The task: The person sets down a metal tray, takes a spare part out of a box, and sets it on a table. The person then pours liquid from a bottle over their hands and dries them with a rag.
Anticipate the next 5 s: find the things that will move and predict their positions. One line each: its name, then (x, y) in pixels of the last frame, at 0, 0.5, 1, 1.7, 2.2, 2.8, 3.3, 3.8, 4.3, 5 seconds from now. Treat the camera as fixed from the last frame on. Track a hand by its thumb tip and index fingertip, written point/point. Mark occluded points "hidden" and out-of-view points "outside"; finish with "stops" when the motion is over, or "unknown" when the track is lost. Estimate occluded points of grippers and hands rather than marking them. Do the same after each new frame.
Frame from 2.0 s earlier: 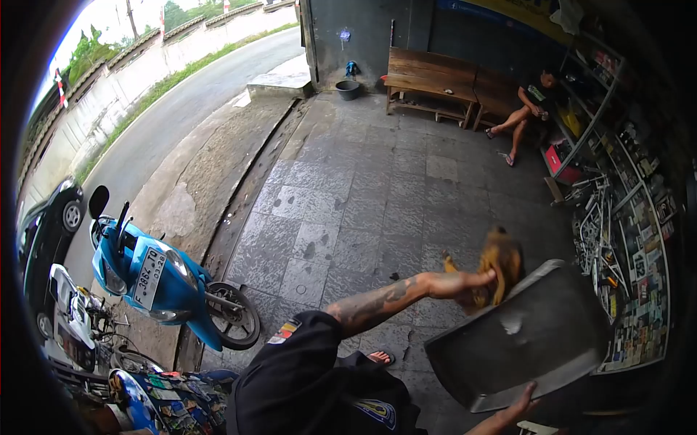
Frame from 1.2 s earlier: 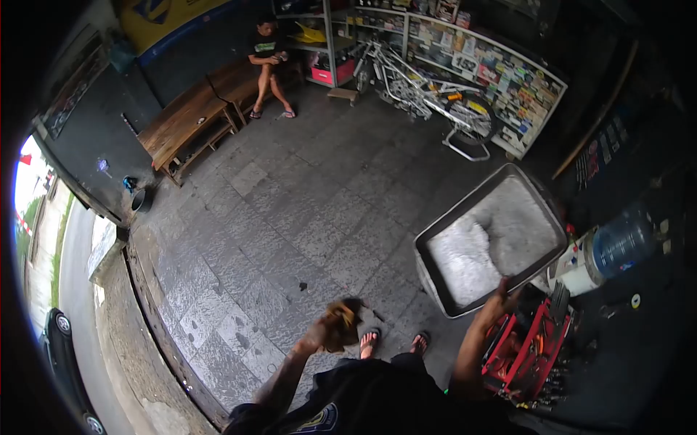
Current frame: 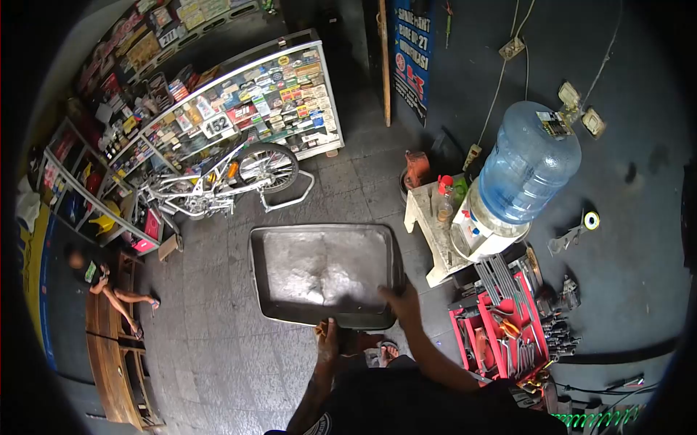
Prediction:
rectangular metal tray: (325, 276) (317, 205) (322, 172) (439, 130) (439, 141) (441, 142) (440, 144) (439, 144) (439, 148) hidden
stained yellow-brown rag: (325, 330) (270, 204) (320, 140) (322, 135) (333, 136) (339, 133) (342, 134) (342, 134) (342, 138) (330, 122)
left hand: (329, 320)/(337, 317) (276, 195)/(284, 204) (302, 138)/(305, 147) (315, 124)/(316, 135) (329, 124)/(325, 134) (334, 120)/(331, 131) (334, 120)/(331, 130) (334, 121)/(331, 132) (330, 129)/(335, 142) (337, 130)/(332, 132)
right hand: (382, 289)/(393, 274) (344, 199)/(323, 177) (352, 163)/(340, 149) (448, 132)/(447, 123) (448, 142)/(449, 133) (444, 142)/(450, 135) (449, 143)/(453, 139) (449, 142)/(452, 139) (452, 147)/(461, 146) (329, 119)/(325, 119)

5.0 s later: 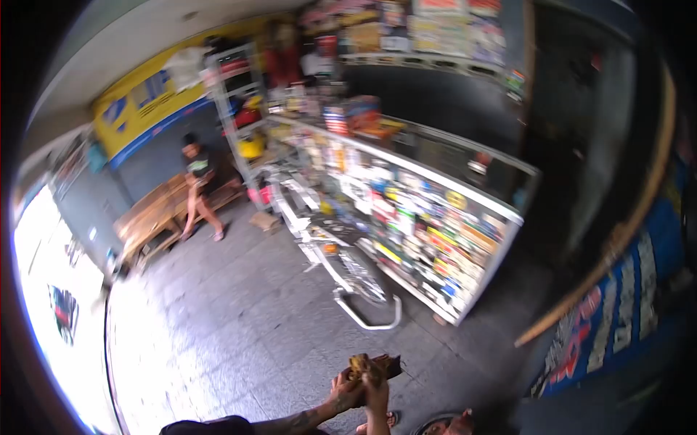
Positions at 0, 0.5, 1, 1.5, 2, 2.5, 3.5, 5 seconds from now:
stained yellow-brown rag: (372, 371) (208, 377) (140, 410) (124, 420) hidden hidden hidden hidden
left hand: (365, 386)/(366, 377) (202, 373)/(215, 368) (137, 412)/(142, 409) (124, 419)/(130, 424) unknown
right hand: (364, 375)/(370, 364) (190, 379)/(196, 375) (132, 400)/(135, 398) (117, 415)/(115, 416) unknown

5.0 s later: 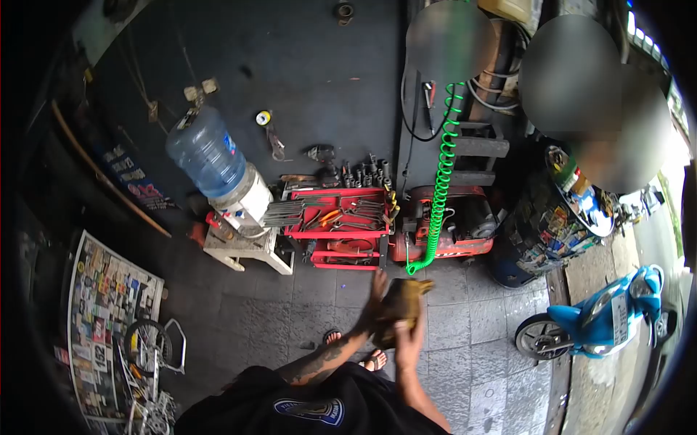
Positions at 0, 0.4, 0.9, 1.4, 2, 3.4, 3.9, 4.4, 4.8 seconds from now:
stained yellow-brown rag: (400, 309) (353, 347) (221, 323) (157, 352) (124, 294) (174, 312) (198, 327) (246, 379) (274, 395)
small red and white box: hidden hidden (70, 258) (70, 258) (70, 258) hidden (139, 239) (209, 264) (295, 270)
left hand: (377, 285)/(376, 275) (334, 326)/(339, 309) (184, 326)/(199, 311) (148, 346)/(155, 339) (127, 300)/(128, 300) (73, 243)/(69, 242) (142, 232)/(147, 232) (212, 255)/(221, 265) (298, 260)/(302, 270)
right hand: (396, 321)/(418, 300) (344, 338)/(353, 313) (203, 325)/(205, 313) (159, 361)/(149, 347) (114, 291)/(115, 284) (173, 308)/(182, 309) (195, 329)/(208, 336) (245, 378)/(255, 393) (275, 396)/(272, 412)

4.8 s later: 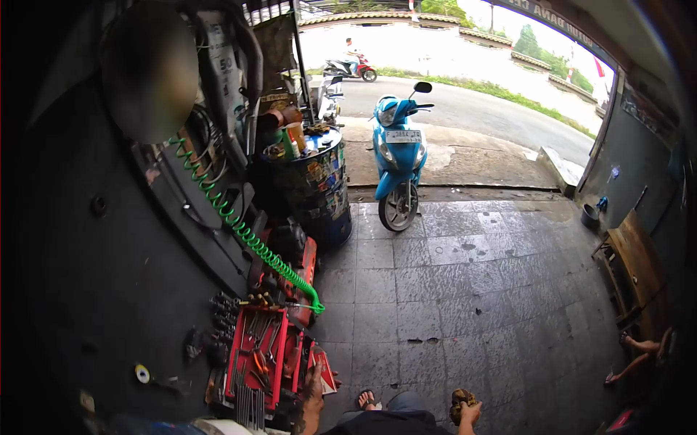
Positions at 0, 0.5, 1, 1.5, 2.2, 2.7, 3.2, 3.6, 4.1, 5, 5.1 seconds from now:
stained yellow-brown rag: (462, 405) (461, 328) (400, 171) (349, 122) (326, 112) stops
small red and white box: (323, 372) (350, 265) (360, 213) (333, 176) (327, 148) (325, 151) (326, 143) (330, 144) (335, 141) (343, 156) (340, 151)
cylindrical metal spare part: hidden hidden hidden (321, 137) (319, 127) (317, 120) (326, 114) (325, 117) (329, 116) (333, 123) (336, 138)
left hand: (314, 366)/(323, 368) (349, 253)/(353, 259) (358, 204)/(359, 211) (329, 169)/(328, 176) (332, 147)/(322, 151) (330, 149)/(321, 154) (331, 143)/(319, 143) (335, 144)/(323, 142) (339, 136)/(327, 142) (339, 152)/(333, 162) (343, 147)/(330, 153)
right hand: (463, 403)/(482, 401) (458, 334)/(475, 335) (404, 189)/(411, 185) (357, 136)/(360, 132) (322, 149)/(318, 146) (317, 133)/(315, 135) (330, 128)/(324, 128) (330, 132)/(323, 130) (335, 129)/(327, 130) (340, 134)/(333, 134) (336, 129)/(328, 129)

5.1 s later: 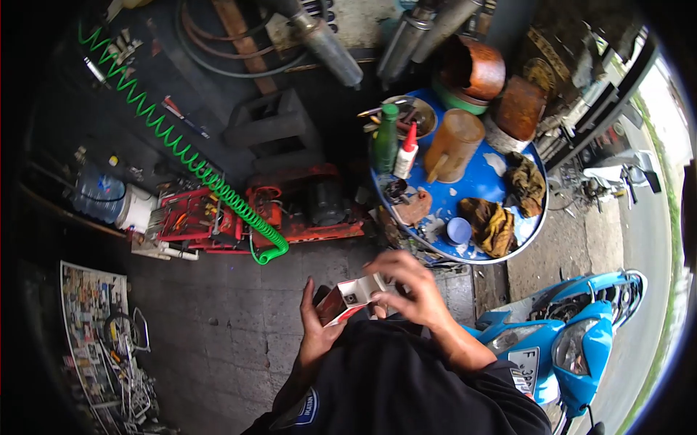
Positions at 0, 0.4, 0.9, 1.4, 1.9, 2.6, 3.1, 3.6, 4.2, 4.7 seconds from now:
small red and white box: (342, 302) (333, 297) (336, 295) (341, 291) (355, 271) (372, 293) (464, 199) (452, 204) stops
left hand: (354, 311)/(316, 281) (294, 275)/(310, 291) (299, 277)/(315, 291) (301, 276)/(323, 284) (309, 266)/(333, 267) (330, 255)/(363, 258) (307, 276)/(326, 275) (310, 283)/(327, 282) (317, 282)/(332, 282) (339, 269)/(351, 270)
right hand: (375, 297)/(373, 268) (369, 280)/(359, 269) (369, 285)/(362, 265) (366, 286)/(361, 257) (378, 268)/(389, 225) (392, 290)/(387, 275) (472, 213)/(478, 195) (470, 212)/(464, 194) (484, 202)/(486, 180) (463, 248)/(466, 219)

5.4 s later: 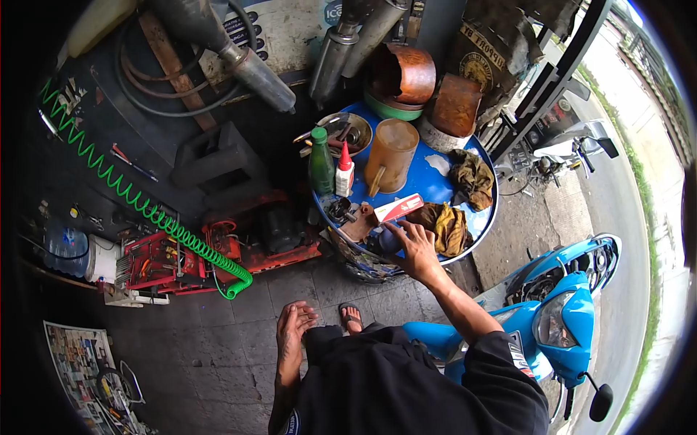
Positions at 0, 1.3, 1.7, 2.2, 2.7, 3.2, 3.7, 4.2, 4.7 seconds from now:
stained yellow-brown rag: (443, 227) (358, 274) (271, 255) (285, 295) (432, 253) (439, 226) (433, 211) (431, 221) (431, 221)
left hand: (293, 307)/(305, 305) (326, 242)/(353, 248) (234, 242)/(267, 228) (256, 280)/(284, 266) (327, 286)/(366, 288) (294, 286)/(321, 288) (306, 287)/(325, 286) (299, 277)/(315, 276) (251, 226)/(264, 227)
right hand: (393, 258)/(389, 226) (354, 327)/(357, 287) (330, 292)/(305, 255) (295, 328)/(281, 276) (455, 236)/(446, 229) (475, 222)/(464, 215) (440, 217)/(451, 203) (432, 136)/(441, 126) (396, 67)/(429, 44)

